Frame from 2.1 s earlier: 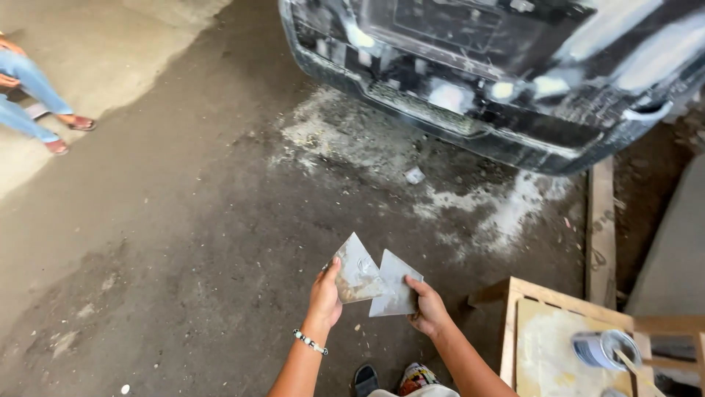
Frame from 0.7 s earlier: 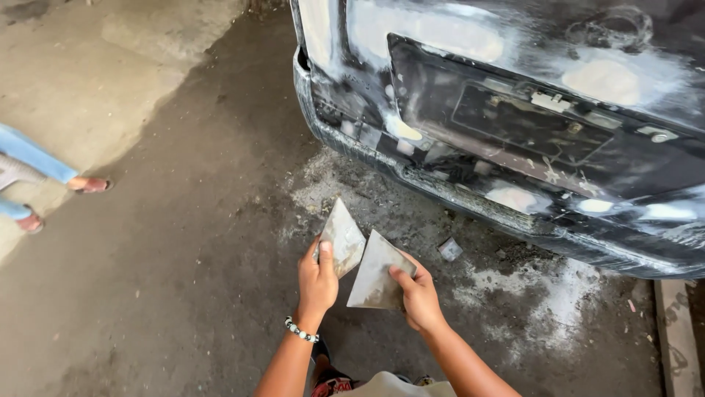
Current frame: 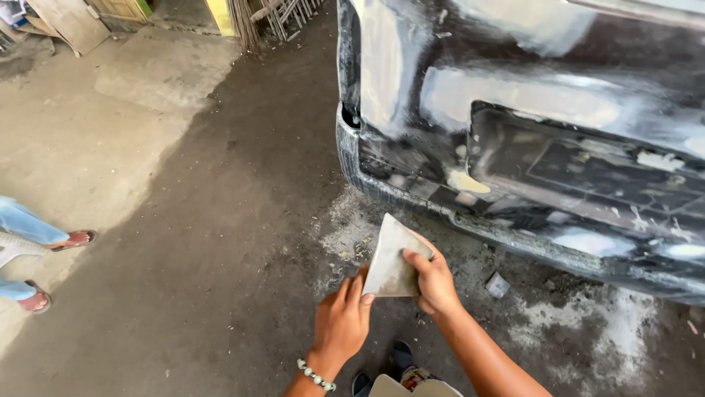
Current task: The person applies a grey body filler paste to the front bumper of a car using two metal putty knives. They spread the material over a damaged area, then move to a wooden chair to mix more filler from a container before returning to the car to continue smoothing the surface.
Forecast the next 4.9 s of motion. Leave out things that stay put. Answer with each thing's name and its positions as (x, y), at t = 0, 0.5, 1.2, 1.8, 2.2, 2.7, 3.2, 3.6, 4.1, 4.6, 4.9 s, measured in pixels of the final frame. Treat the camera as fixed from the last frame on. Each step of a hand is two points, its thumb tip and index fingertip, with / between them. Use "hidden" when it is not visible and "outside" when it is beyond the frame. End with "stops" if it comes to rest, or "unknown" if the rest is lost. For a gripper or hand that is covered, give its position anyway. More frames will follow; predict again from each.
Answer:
metal putty knife: (366, 260) (303, 213) (294, 141) (282, 93) (303, 99) (285, 120) (286, 103) (292, 100) (298, 98) (298, 103) (294, 95)
metal putty knife: (394, 261) (352, 183) (316, 137) (310, 148) (312, 141) (287, 108) (284, 102) (279, 80) (279, 93) outside outside
left hand: (368, 291)/(364, 268) (273, 213)/(290, 228) (280, 132)/(289, 132) (269, 94)/(281, 95) (286, 114)/(294, 107) (268, 104)/(286, 108) (271, 100)/(280, 115) (278, 100)/(294, 106) (284, 100)/(297, 107) (281, 93)/(296, 105) (277, 87)/(293, 100)
right hand: (406, 252)/(402, 233) (362, 187)/(364, 170) (319, 149)/(314, 131) (317, 143)/(329, 140) (315, 135)/(331, 130) (289, 111)/(290, 93) (285, 107)/(289, 86) (275, 100)/(277, 74) (271, 109)/(275, 83) (312, 23)/outside (328, 13)/outside

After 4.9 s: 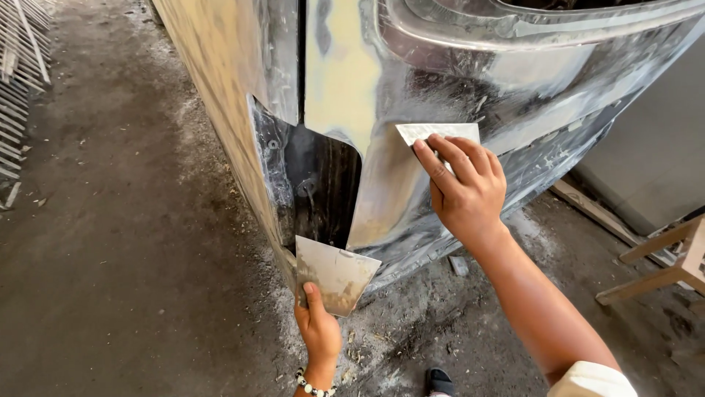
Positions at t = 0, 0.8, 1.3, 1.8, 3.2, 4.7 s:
metal putty knife: (333, 276) (335, 270) (329, 275) (334, 283) (343, 295) (350, 277)
metal putty knife: (437, 142) (439, 149) (440, 171) (420, 213) (441, 223) (434, 206)
left hand: (308, 287)/(328, 282) (309, 282)/(325, 271) (305, 284)/(321, 288) (309, 294)/(323, 296) (319, 300)/(336, 309) (329, 285)/(336, 281)
right hand: (436, 165)/(415, 143) (424, 169)/(412, 146) (423, 187)/(415, 167) (410, 234)/(396, 214) (447, 247)/(434, 220) (421, 224)/(409, 207)

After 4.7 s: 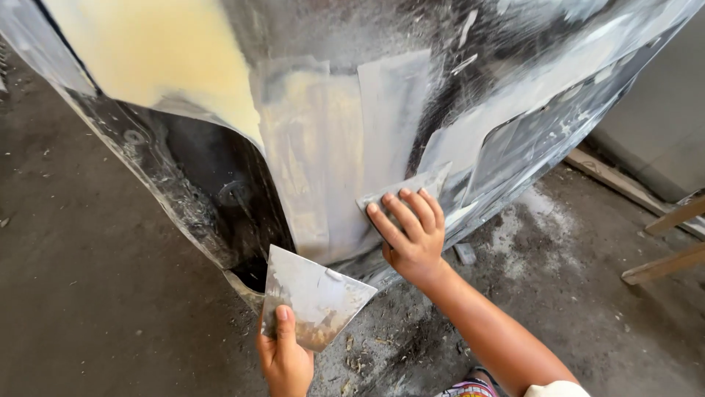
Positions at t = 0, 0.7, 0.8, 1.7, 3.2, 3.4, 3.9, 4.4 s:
metal putty knife: (311, 297) (310, 291) (311, 287) hidden (321, 306) (325, 306) (317, 311) (313, 312)
metal putty knife: (404, 197) (385, 231) (383, 252) (369, 286) (401, 164) (398, 188) (383, 233) (421, 175)
left hand: (282, 310)/(295, 302) (286, 304)/(300, 327) (293, 300)/(309, 319) (349, 319)/(341, 291) (302, 323)/(306, 297) (306, 324)/(307, 299) (298, 329)/(297, 302) (291, 328)/(298, 306)
right hand: (391, 223)/(371, 203) (392, 256)/(375, 233) (395, 271)/(380, 247) (386, 287)/(373, 252) (394, 196)/(360, 163) (391, 223)/(362, 190) (377, 260)/(357, 234) (418, 206)/(396, 183)

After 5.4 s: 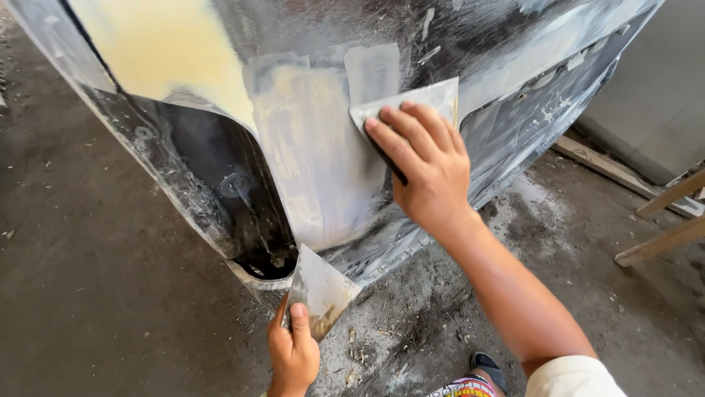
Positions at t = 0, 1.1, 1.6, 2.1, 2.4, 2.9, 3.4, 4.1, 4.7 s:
metal putty knife: (319, 291) (321, 301) (309, 301) (305, 294) (314, 286) (321, 289) (303, 296) (289, 291) (287, 289)
metal putty knife: (405, 119) (381, 235) (389, 109) (375, 76) (381, 136) (391, 205) (370, 240) (332, 70) (350, 135)
left hand: (297, 304)/(311, 304) (301, 316)/(312, 311) (284, 316)/(294, 299) (280, 309)/(298, 306) (292, 300)/(308, 300) (314, 300)/(285, 269) (296, 313)/(259, 286) (280, 306)/(255, 279) (276, 304)/(253, 276)
right hand: (399, 151)/(372, 118) (379, 260)/(361, 241) (394, 148)/(360, 114) (370, 117)/(330, 76) (374, 167)/(348, 135) (382, 225)/(366, 204) (381, 266)/(358, 242) (334, 107)/(289, 67) (337, 167)/(311, 138)

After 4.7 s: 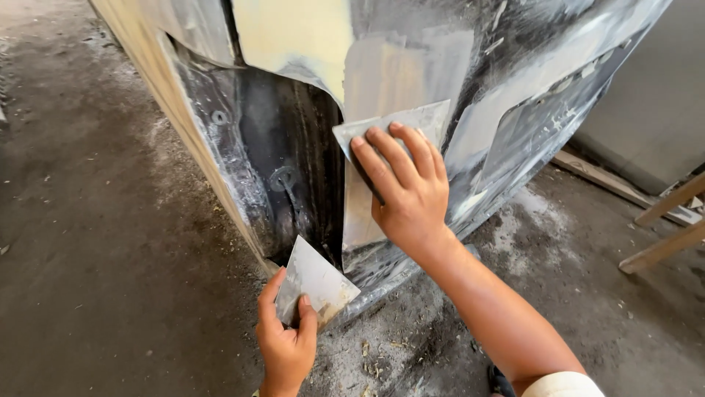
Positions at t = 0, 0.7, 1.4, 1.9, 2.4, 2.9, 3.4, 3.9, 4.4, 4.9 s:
metal putty knife: (393, 136) (383, 236) (387, 171) (393, 69) (392, 96) (388, 110) (391, 120) (383, 73) (335, 152) (354, 213)
left hand: (305, 299)/(284, 272) (311, 302)/(290, 274) (294, 306)/(273, 280) (299, 299)/(277, 271) (296, 298)/(274, 271) (292, 298)/(269, 271) (293, 298)/(271, 271) (292, 301)/(272, 273) stops
right hand: (378, 165)/(360, 137) (377, 259)/(360, 238) (393, 167)/(395, 162) (388, 98)/(360, 72) (371, 131)/(343, 95) (379, 135)/(350, 113) (385, 147)/(352, 127) (372, 103)/(335, 86) (353, 166)/(359, 162) (362, 224)/(369, 225)

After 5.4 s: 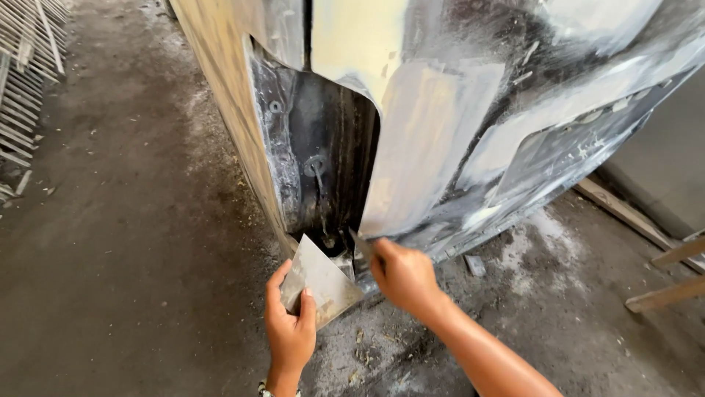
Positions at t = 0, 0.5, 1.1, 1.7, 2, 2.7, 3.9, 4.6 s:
metal putty knife: (318, 283) (342, 296) (400, 275) (430, 257) (508, 246) (604, 210) outside outside
metal putty knife: (365, 247) (404, 291) (438, 316) (478, 310) (584, 279) (665, 227) outside outside
left hand: (307, 291)/(291, 264) (328, 298)/(314, 273) (387, 276)/(372, 253) (420, 265)/(399, 241) (496, 247)/(476, 225) (593, 209)/(571, 192) outside outside
right hand: (374, 256)/(381, 259) (411, 278)/(409, 268) (457, 309)/(443, 299) (497, 297)/(489, 289) (607, 270)/(597, 263) (687, 215)/(669, 212) outside outside

